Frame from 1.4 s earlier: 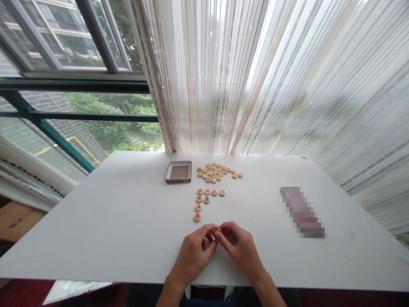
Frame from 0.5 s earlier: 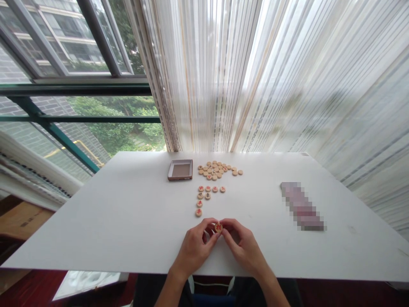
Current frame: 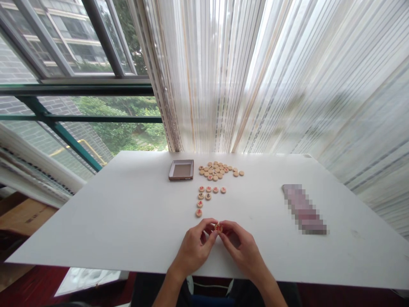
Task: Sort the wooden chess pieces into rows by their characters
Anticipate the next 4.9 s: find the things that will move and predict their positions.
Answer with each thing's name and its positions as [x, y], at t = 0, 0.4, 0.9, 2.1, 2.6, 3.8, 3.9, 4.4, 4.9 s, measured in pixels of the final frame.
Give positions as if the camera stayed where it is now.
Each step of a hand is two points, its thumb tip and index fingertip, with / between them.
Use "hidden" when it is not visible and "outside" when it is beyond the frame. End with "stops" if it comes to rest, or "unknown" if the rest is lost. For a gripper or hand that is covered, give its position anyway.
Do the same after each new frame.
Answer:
left hand: [218, 231]/[219, 224] [220, 235]/[217, 232] [219, 231]/[218, 233] [218, 234]/[219, 224] [219, 239]/[222, 232] [219, 237]/[221, 227] [218, 236]/[220, 225] [218, 233]/[221, 221] [217, 232]/[221, 221]
right hand: [223, 234]/[219, 226] [222, 240]/[218, 234] [221, 240]/[218, 235] [224, 234]/[219, 225] [221, 236]/[220, 232] [226, 231]/[222, 230] [226, 232]/[222, 229] [225, 234]/[221, 226] [224, 234]/[221, 225]

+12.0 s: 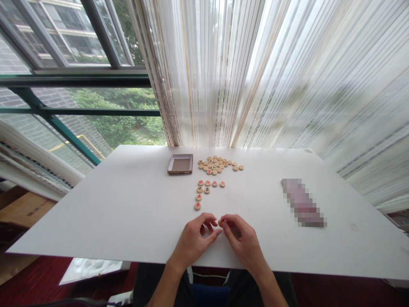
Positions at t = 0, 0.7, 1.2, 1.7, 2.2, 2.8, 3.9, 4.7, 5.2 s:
round wooden chess piece with red character: [222, 223] [220, 216] [209, 197] stops
left hand: [219, 230]/[218, 223] [194, 209]/[197, 205] [193, 212]/[202, 198] [193, 212]/[202, 197] [193, 213]/[202, 197] [193, 213]/[201, 197] [195, 211]/[199, 206] stops
right hand: [224, 224]/[221, 222] [222, 215]/[218, 215] [209, 195]/[210, 197] [209, 195]/[211, 199] [217, 196]/[207, 191] [217, 195]/[207, 191] [216, 198]/[203, 190] [217, 198]/[206, 197] [217, 198]/[206, 197]

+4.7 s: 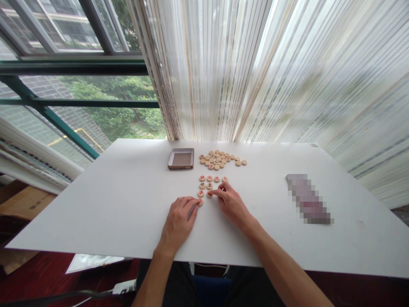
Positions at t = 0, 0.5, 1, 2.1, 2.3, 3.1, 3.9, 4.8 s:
left hand: [197, 207]/[202, 201] [197, 207]/[202, 201] [197, 207]/[202, 201] [205, 175]/[206, 171] [215, 162]/[216, 159] [218, 162]/[216, 163] [219, 164]/[215, 162] [222, 161]/[218, 160]
right hand: [219, 194]/[209, 193] [220, 193]/[209, 192] [219, 194]/[208, 192] [242, 167]/[238, 165] stops

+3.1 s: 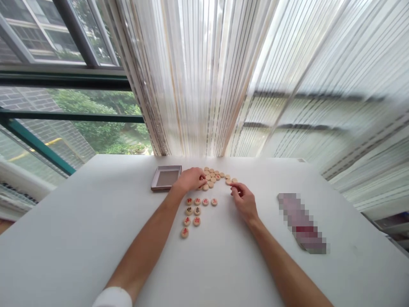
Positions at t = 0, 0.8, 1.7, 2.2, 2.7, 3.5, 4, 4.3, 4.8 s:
round wooden chess piece with black character: hidden hidden hidden hidden [205, 184] [221, 193] [220, 195] [219, 198] [210, 194]
left hand: [207, 181]/[205, 181] [208, 183]/[204, 180] [211, 181]/[207, 179] [207, 191]/[205, 189] [209, 188]/[206, 184] [223, 198]/[223, 194] [220, 200]/[221, 196] [218, 199]/[219, 197] [213, 197]/[210, 195]
right hand: [233, 187]/[230, 185] [233, 187]/[229, 185] [233, 188]/[230, 185] [233, 187]/[230, 186] [233, 188]/[229, 186] [222, 195]/[226, 196] [220, 199]/[223, 196] [217, 204]/[220, 196] [216, 205]/[219, 203]

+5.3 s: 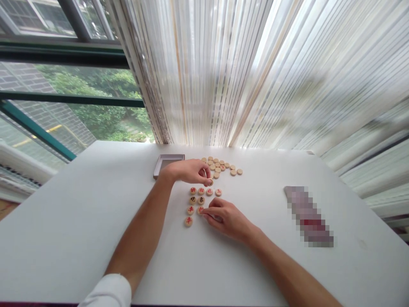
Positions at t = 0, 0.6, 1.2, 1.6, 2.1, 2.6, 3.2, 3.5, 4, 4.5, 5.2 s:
round wooden chess piece with black character: [209, 182] [208, 182] [208, 182] [208, 182] [217, 189] [217, 192] [218, 192] [218, 192] [218, 192] [221, 188] [220, 186]
left hand: [212, 185]/[208, 182] [210, 185]/[207, 181] [209, 184]/[207, 181] [209, 184]/[206, 181] [219, 192]/[215, 190] [196, 189]/[194, 181] [197, 193]/[196, 185] [201, 193]/[197, 185] [201, 194]/[198, 186] [220, 189]/[214, 187] [219, 189]/[215, 189]
right hand: [208, 216]/[200, 215] [198, 230]/[189, 223] [201, 221]/[191, 214] [209, 210]/[207, 214] [218, 195]/[218, 189] [218, 194]/[219, 189] [219, 194]/[218, 189] [219, 194]/[219, 190] [219, 194]/[218, 190] [221, 191]/[219, 184] [220, 192]/[219, 184]

